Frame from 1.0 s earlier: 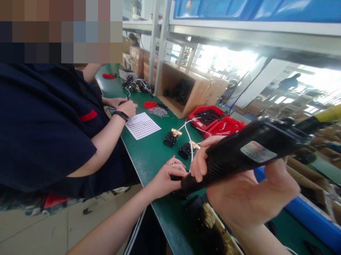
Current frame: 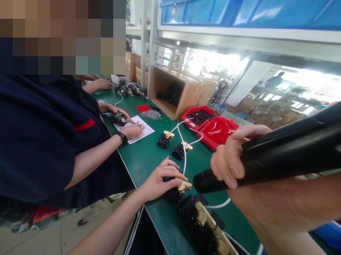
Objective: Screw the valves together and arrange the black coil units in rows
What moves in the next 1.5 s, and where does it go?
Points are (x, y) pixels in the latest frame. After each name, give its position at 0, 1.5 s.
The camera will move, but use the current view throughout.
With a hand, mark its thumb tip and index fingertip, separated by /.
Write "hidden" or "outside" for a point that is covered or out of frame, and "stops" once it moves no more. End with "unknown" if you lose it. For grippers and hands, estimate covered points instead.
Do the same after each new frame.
black coil unit with brass valve: (177, 189) (185, 188)
left hand: (184, 181)/(187, 183) (182, 196)/(191, 190)

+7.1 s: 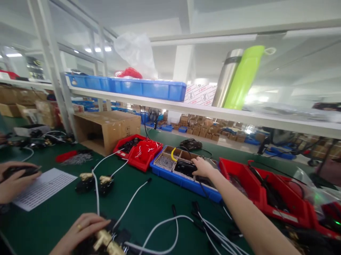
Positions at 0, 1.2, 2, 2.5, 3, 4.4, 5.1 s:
black coil unit with brass valve: hidden (103, 236) (130, 212) (131, 209) stops
row of black coil units: (121, 247) outside (172, 218) stops
right hand: (191, 167)/(191, 162) (150, 238)/(153, 239) (177, 203)/(181, 206) outside outside outside outside

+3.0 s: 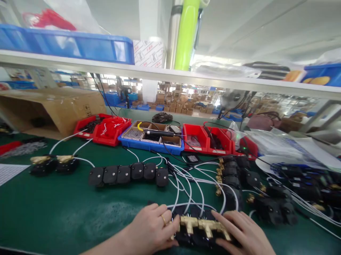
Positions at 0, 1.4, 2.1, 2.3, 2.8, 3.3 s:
row of black coil units: (198, 229) (166, 215) (167, 211) (162, 210) (157, 212) (159, 206)
left hand: (173, 244)/(177, 219) (161, 203)/(156, 209) (143, 238)/(152, 198) (147, 222)/(155, 201) (140, 219)/(149, 200) (102, 180)/(97, 166)
right hand: (218, 235)/(211, 213) (177, 196)/(179, 200) (202, 224)/(192, 188) (200, 215)/(185, 194) (194, 215)/(181, 194) (176, 183)/(174, 166)

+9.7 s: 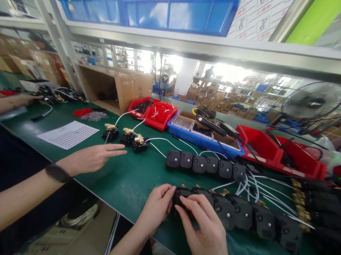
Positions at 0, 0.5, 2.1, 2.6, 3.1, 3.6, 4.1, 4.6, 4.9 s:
small black plastic clip: hidden hidden (215, 217) (203, 198) (202, 200) (200, 199) stops
left hand: (179, 185)/(173, 199) (179, 186)/(174, 198) (186, 197)/(180, 222) (201, 191)/(191, 193) (211, 192)/(196, 193) (210, 191)/(194, 193) (212, 190)/(193, 191) (207, 190)/(195, 195) (206, 190)/(196, 196)
right hand: (182, 205)/(178, 203) (178, 201)/(178, 210) (218, 228)/(215, 219) (208, 203)/(202, 204) (207, 206)/(202, 201) (206, 204)/(199, 204) (205, 204)/(198, 205) stops

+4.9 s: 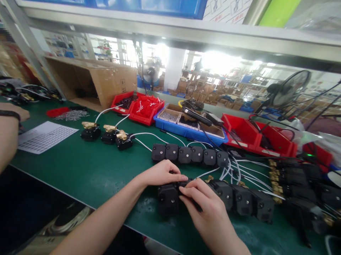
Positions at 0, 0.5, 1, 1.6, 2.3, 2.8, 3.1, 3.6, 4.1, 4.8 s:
handful of small black plastic clips: hidden hidden hidden hidden (174, 181) (216, 234) (193, 173) hidden hidden hidden
small black plastic clip: hidden hidden hidden hidden hidden hidden (247, 219) (204, 196) (205, 193) (205, 193)
left hand: (189, 180)/(180, 186) (188, 192)/(180, 187) (184, 193)/(181, 188) (185, 188)/(180, 187) (196, 159)/(193, 185) (242, 207)/(221, 218) (225, 186)/(208, 189) (214, 186)/(192, 184) (214, 190)/(193, 185) (215, 191)/(193, 186)
right hand: (186, 192)/(180, 197) (185, 192)/(181, 197) (186, 192)/(181, 190) (186, 193)/(185, 199) (204, 201)/(202, 193) (212, 234)/(205, 229) (247, 228)/(243, 218) (206, 201)/(201, 192) (207, 198)/(202, 192) (206, 196)/(203, 199)

